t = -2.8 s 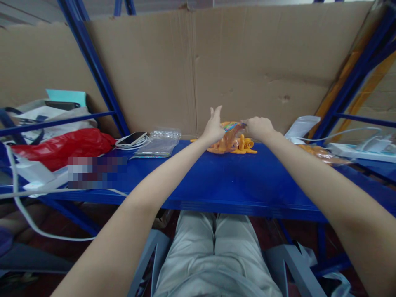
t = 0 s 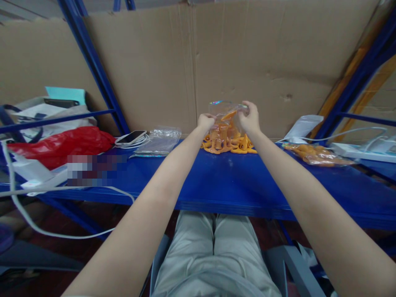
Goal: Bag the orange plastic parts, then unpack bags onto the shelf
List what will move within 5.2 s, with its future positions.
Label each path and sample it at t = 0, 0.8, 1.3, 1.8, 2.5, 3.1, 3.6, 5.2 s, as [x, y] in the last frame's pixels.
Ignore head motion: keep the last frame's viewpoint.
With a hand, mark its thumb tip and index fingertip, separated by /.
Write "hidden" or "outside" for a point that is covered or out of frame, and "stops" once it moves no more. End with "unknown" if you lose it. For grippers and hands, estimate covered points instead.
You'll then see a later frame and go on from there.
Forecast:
clear plastic bag with colorful header: [225, 125] [233, 114] [230, 107] [234, 121] [246, 105] [239, 95] [239, 107] [235, 102]
left hand: [216, 119]/[218, 116] [219, 101]/[220, 100] [218, 93]/[217, 92] [230, 109]/[228, 104] [229, 94]/[228, 91] [220, 83]/[219, 81] [222, 96]/[220, 94] [214, 112]/[215, 111]
right hand: [237, 110]/[239, 99] [225, 146]/[234, 132] [227, 147]/[230, 140] [224, 148]/[225, 144] [221, 144]/[222, 148] [228, 147]/[230, 147] [236, 123]/[232, 123] unknown

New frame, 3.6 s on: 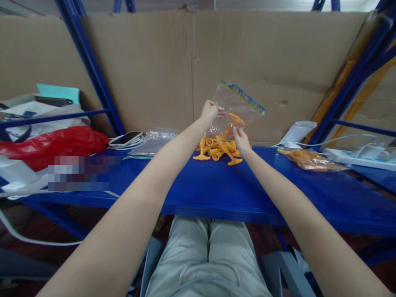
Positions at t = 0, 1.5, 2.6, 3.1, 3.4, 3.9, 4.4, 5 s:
clear plastic bag with colorful header: [235, 111] [232, 107] [221, 155] [215, 148] [214, 148] [221, 140] [224, 137] [226, 133]
left hand: [219, 100]/[217, 98] [211, 115]/[212, 114] [201, 142]/[202, 139] [193, 139]/[193, 139] [188, 137]/[190, 137] [206, 140]/[204, 146] [207, 138]/[206, 147] [212, 146]/[207, 150]

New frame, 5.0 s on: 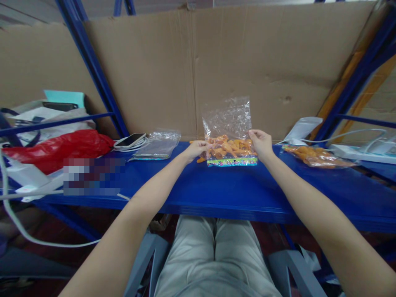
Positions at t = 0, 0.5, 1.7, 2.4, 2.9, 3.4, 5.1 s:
clear plastic bag with colorful header: [230, 132] [234, 132] [241, 129] [236, 130] [235, 127] [228, 121] hidden
left hand: [216, 145]/[210, 150] [219, 156]/[212, 158] [212, 157]/[214, 147] [216, 148]/[213, 136] [226, 160]/[235, 143] [211, 147]/[225, 136] unknown
right hand: [246, 129]/[246, 133] [251, 127]/[250, 130] [258, 129]/[257, 132] [256, 125]/[253, 131] [256, 124]/[252, 130] [244, 128]/[241, 129] [239, 141]/[237, 138]

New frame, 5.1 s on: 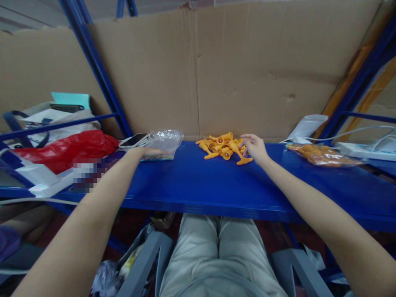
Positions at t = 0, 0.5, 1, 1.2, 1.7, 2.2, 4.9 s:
clear plastic bag with colorful header: [322, 155] [322, 155] [322, 155] [322, 155] [322, 155] [322, 155] [278, 136]
right hand: [242, 140]/[240, 137] [241, 140]/[239, 138] [242, 139]/[241, 137] [260, 128]/[259, 125] [321, 148]/[334, 144] [296, 151]/[318, 147] [297, 127]/[289, 125]

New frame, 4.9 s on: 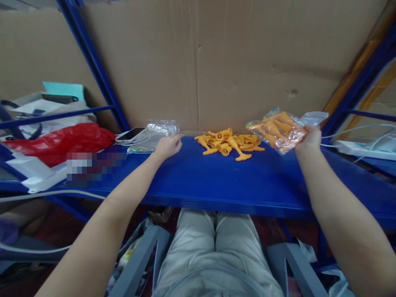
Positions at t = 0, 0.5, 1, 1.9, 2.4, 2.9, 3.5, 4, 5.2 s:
clear plastic bag with colorful header: [278, 131] [230, 153] [224, 152] [219, 152] [224, 151] [231, 150] [233, 149] [220, 154] [226, 138]
left hand: [179, 140]/[183, 136] [205, 163]/[214, 151] [210, 164]/[221, 150] [221, 144]/[219, 148] [225, 150]/[221, 148] unknown
right hand: [297, 124]/[289, 121] [241, 138]/[244, 137] [230, 133]/[234, 129] [228, 130]/[230, 132] [241, 119]/[245, 127] [234, 145]/[232, 121] [243, 147]/[245, 127] [222, 159]/[217, 144] [243, 143]/[237, 136]

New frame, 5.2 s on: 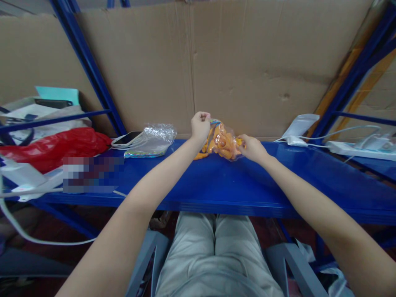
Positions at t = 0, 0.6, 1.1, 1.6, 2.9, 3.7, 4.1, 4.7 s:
clear plastic bag with colorful header: [223, 141] [226, 131] [230, 126] [227, 126] [211, 125] [195, 107] [186, 111] [213, 130]
left hand: [207, 116]/[210, 116] [217, 113]/[222, 111] [224, 130]/[215, 116] [215, 121]/[218, 118] [202, 116]/[203, 119] [188, 101]/[189, 103] [176, 111]/[181, 109] [197, 130]/[205, 122]
right hand: [239, 145]/[234, 139] [214, 148]/[230, 123] [232, 122]/[231, 121] [231, 108]/[232, 118] [215, 142]/[214, 131] [216, 148]/[219, 140] [221, 149]/[222, 140] [233, 133]/[228, 135]

